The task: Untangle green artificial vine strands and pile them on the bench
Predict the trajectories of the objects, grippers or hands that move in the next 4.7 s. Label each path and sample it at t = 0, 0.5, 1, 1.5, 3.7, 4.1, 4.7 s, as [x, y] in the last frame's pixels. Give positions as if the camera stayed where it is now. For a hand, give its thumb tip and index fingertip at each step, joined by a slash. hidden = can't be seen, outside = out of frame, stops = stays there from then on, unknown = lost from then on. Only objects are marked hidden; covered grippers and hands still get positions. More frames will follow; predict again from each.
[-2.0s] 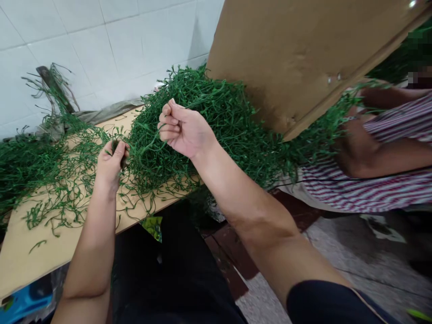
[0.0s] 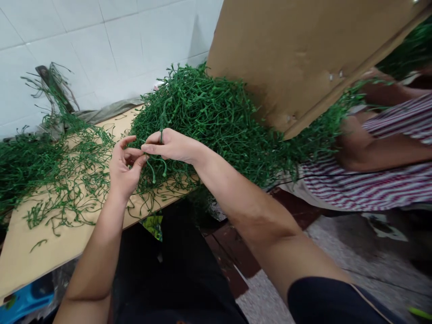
small bunch of green vine strands: [159, 141] [149, 132] [149, 86] [140, 156] [3, 310] hidden hidden
green vine sprig: hidden [140, 163] [147, 176] [131, 171] hidden hidden hidden
left hand: [149, 156]/[135, 140] [143, 157]/[144, 171] [143, 170]/[144, 177] [136, 166]/[135, 172] [179, 207]/[179, 208] [154, 206]/[155, 205] [62, 179]/[41, 167]
right hand: [134, 151]/[154, 156] [138, 123]/[151, 134] [136, 98]/[142, 114] [127, 175]/[145, 170] outside/[18, 313] [39, 218]/[53, 219] [71, 142]/[71, 140]

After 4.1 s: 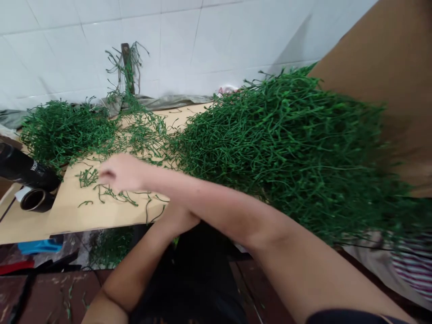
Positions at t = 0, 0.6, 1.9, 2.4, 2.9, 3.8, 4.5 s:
bunch of budded green vine strands: hidden hidden hidden [188, 138] [189, 141] [204, 115] [196, 125]
green vine strand: hidden hidden hidden [165, 122] [173, 142] [221, 235] hidden
left hand: [208, 206]/[209, 205] [127, 148]/[112, 130] [162, 130]/[156, 141] [162, 113]/[157, 125] [174, 139]/[169, 148] [238, 213]/[238, 206] [198, 139]/[189, 128]
right hand: [104, 177]/[111, 182] [140, 115]/[139, 113] [182, 130]/[189, 140] [177, 140]/[184, 151] [179, 148]/[187, 149] [194, 121]/[199, 123] [191, 132]/[191, 130]

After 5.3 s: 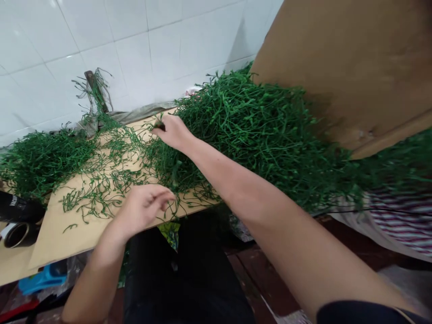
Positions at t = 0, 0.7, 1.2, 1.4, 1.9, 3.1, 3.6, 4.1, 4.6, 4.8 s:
bunch of budded green vine strands: [159, 125] [155, 133] [154, 118] [154, 111] [158, 125] [160, 118] [151, 128] [144, 124] [144, 132] [143, 142]
green vine sprig: hidden [145, 148] [171, 176] [169, 162] hidden hidden hidden hidden hidden hidden
left hand: [175, 198]/[176, 206] [149, 146]/[148, 149] [164, 182]/[159, 199] [165, 169]/[167, 182] [133, 154]/[142, 165] [100, 207]/[111, 227] [151, 160]/[144, 155] [136, 163]/[138, 171] [127, 161]/[128, 165] [129, 161]/[130, 165]
right hand: [154, 127]/[157, 128] [152, 139]/[152, 139] unknown

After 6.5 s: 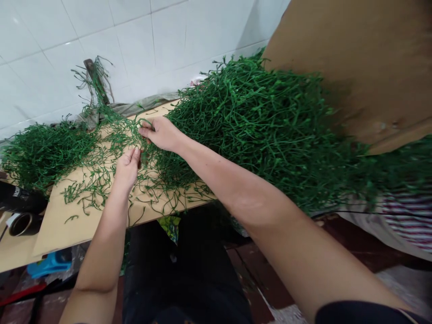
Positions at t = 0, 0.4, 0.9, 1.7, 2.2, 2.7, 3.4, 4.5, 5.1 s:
bunch of budded green vine strands: [146, 124] [170, 106] [151, 124] [156, 108] [160, 95] [150, 99] [151, 91] [139, 109] [168, 84]
left hand: [141, 149]/[145, 159] [155, 176]/[157, 187] [152, 144]/[150, 145] [172, 163]/[166, 185] [166, 145]/[162, 146] [161, 150]/[156, 165] [149, 140]/[141, 134] [127, 136]/[126, 144] [139, 162]/[135, 175]
right hand: [137, 131]/[149, 135] [162, 112]/[163, 118] [142, 131]/[153, 131] [160, 112]/[161, 115] [148, 103]/[157, 110] [147, 105]/[149, 110] [143, 100]/[151, 103] [128, 114]/[143, 118] [161, 82]/[172, 95]

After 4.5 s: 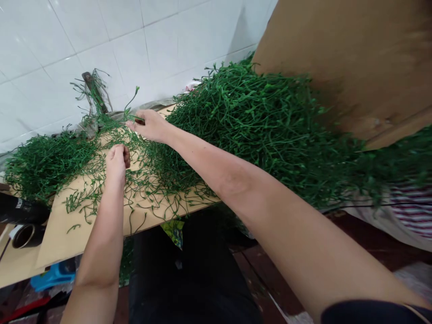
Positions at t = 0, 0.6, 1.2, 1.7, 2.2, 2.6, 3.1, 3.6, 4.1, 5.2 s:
bunch of budded green vine strands: [136, 118] [162, 93] [139, 70] [144, 86] [144, 107] [144, 125] [134, 135] [144, 118] [144, 127] [145, 111]
left hand: [125, 144]/[124, 152] [138, 169]/[134, 182] [149, 142]/[147, 143] [141, 154]/[141, 164] [125, 168]/[129, 185] [121, 160]/[125, 175] [131, 163]/[131, 178] [114, 159]/[121, 168] [143, 148]/[143, 158] [150, 145]/[152, 155]
right hand: [125, 123]/[140, 126] [155, 92]/[166, 103] [122, 71]/[142, 90] [138, 88]/[145, 103] unknown

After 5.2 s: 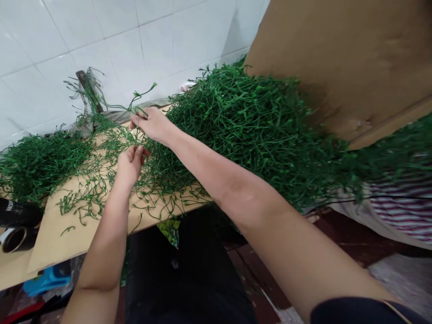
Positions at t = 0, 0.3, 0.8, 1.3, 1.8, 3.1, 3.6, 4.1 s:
bunch of budded green vine strands: [139, 111] [158, 98] [139, 114] [138, 116] [154, 99] [155, 87] [146, 122] [150, 129]
left hand: [145, 145]/[147, 155] [143, 158]/[143, 177] [133, 145]/[132, 146] [128, 145]/[131, 158] [150, 169]/[152, 181] [134, 162]/[125, 152] [133, 146]/[135, 155] unknown
right hand: [128, 117]/[132, 129] [150, 102]/[149, 115] [128, 119]/[130, 128] [126, 116]/[131, 128] [150, 101]/[151, 111] [152, 79]/[156, 91] [132, 133]/[143, 131] [154, 134]/[150, 138]

